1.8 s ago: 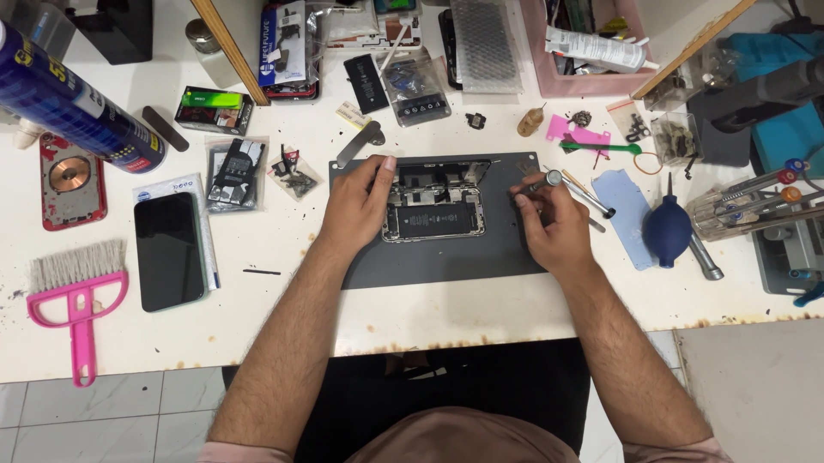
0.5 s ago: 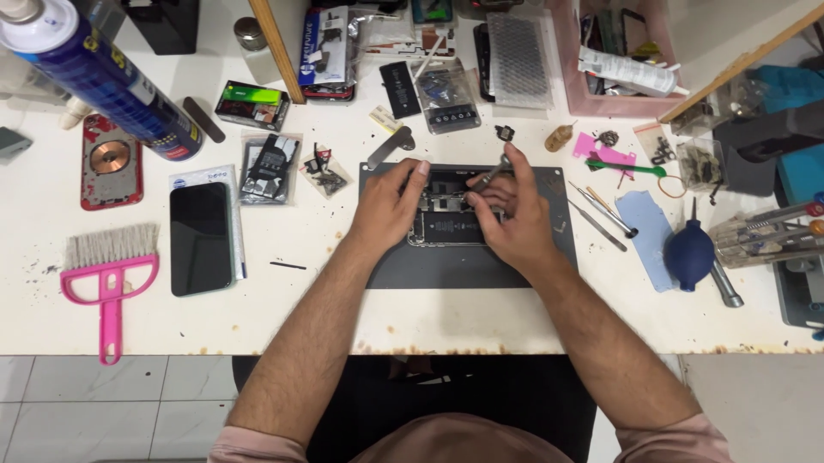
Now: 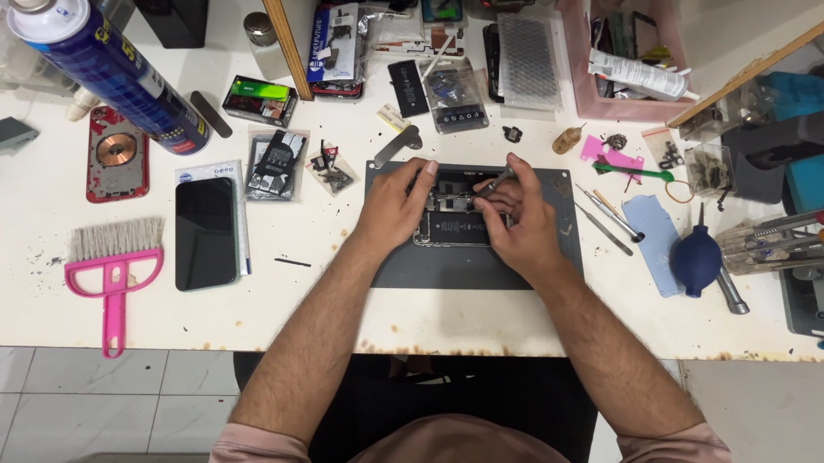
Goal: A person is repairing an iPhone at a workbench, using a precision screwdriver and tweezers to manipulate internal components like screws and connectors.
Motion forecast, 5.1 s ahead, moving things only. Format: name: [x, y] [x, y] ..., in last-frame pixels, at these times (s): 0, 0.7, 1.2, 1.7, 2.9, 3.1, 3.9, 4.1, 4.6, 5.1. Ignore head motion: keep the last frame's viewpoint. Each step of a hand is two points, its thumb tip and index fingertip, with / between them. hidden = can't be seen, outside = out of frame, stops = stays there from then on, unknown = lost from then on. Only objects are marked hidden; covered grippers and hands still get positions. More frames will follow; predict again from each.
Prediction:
silver precision screwdriver: [496, 181] [493, 183] [490, 185] [484, 189] stops
right hand: [483, 203]/[513, 155] [481, 204]/[506, 158] [481, 204]/[501, 160] [478, 207]/[490, 167] stops

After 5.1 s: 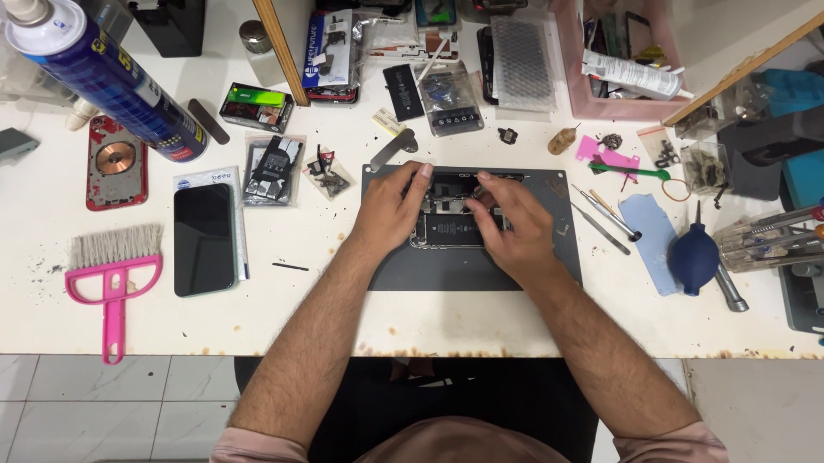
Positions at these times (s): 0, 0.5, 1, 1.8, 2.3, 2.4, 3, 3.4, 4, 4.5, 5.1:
silver precision screwdriver: [478, 190] [567, 165] [605, 195] [586, 196] [586, 196] [585, 196] [580, 198] [578, 199] [589, 197] stops
right hand: [474, 199]/[480, 169] [532, 183]/[619, 137] [579, 212]/[651, 175] [562, 214]/[626, 173] [561, 213]/[624, 174] [561, 214]/[624, 174] [559, 217]/[614, 176] [555, 219]/[611, 176] [565, 216]/[628, 176] stops

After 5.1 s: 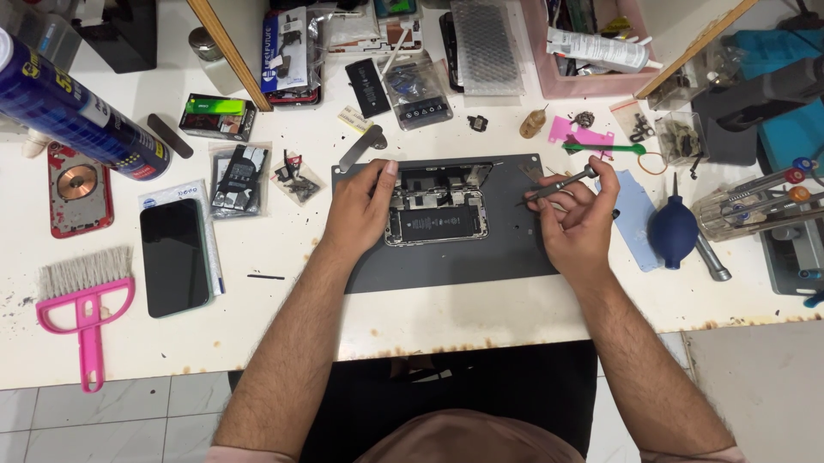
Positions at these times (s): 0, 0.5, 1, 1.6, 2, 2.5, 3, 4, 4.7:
silver precision screwdriver: [560, 184] [563, 183] [564, 183] [560, 185] [562, 184] [562, 184] [562, 184] [561, 185] [600, 167]
right hand: [541, 204]/[593, 160] [542, 201]/[597, 158] [544, 201]/[599, 159] [542, 204]/[591, 162] [544, 203]/[596, 161] [544, 203]/[597, 160] [544, 203]/[595, 162] [542, 204]/[592, 161] [574, 182]/[665, 142]

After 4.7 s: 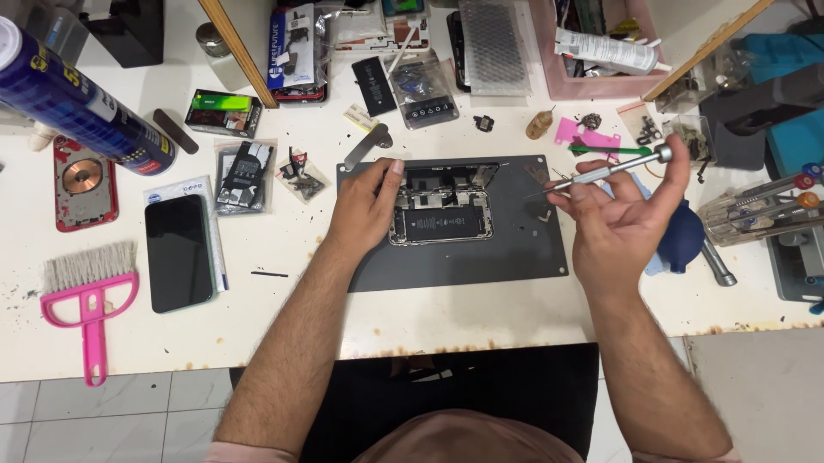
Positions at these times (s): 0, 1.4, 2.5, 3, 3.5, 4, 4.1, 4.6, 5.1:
silver precision screwdriver: [608, 170] [448, 174] [447, 173] [447, 178] [448, 174] [447, 177] [448, 177] [603, 94] [579, 178]
left hand: [397, 165]/[405, 180] [395, 164]/[406, 174] [394, 162]/[407, 176] [394, 162]/[407, 176] [393, 163]/[406, 178] [394, 165]/[406, 180] [394, 164]/[406, 178] [403, 174]/[408, 173] [410, 208]/[408, 194]
right hand: [581, 184]/[674, 145] [451, 186]/[458, 146] [450, 186]/[457, 146] [450, 180]/[453, 148] [454, 176]/[458, 146] [453, 175]/[455, 150] [451, 174]/[456, 150] [603, 111]/[626, 68] [588, 185]/[580, 171]

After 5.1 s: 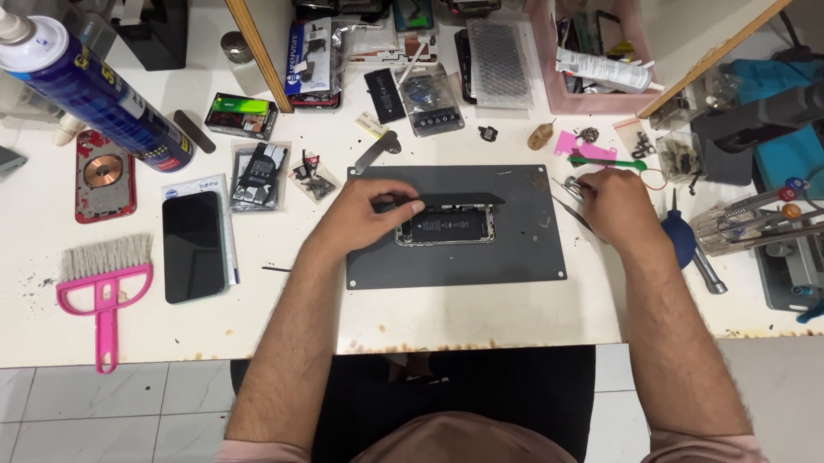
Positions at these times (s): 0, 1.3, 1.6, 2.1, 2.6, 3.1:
iPhone under repair: [444, 220] [427, 223] [437, 218] [452, 174] [451, 185] [449, 186]
silver precision screwdriver: [579, 186] [602, 195] stops
left hand: [421, 208]/[418, 195] [416, 253]/[425, 200] [413, 252]/[432, 181] [402, 147]/[470, 147] [409, 152]/[450, 150] [410, 162]/[444, 153]
right hand: [587, 194]/[580, 181] [441, 260]/[443, 198] [440, 262]/[456, 197] [428, 208]/[471, 157] [434, 212]/[471, 155] [433, 212]/[462, 143]

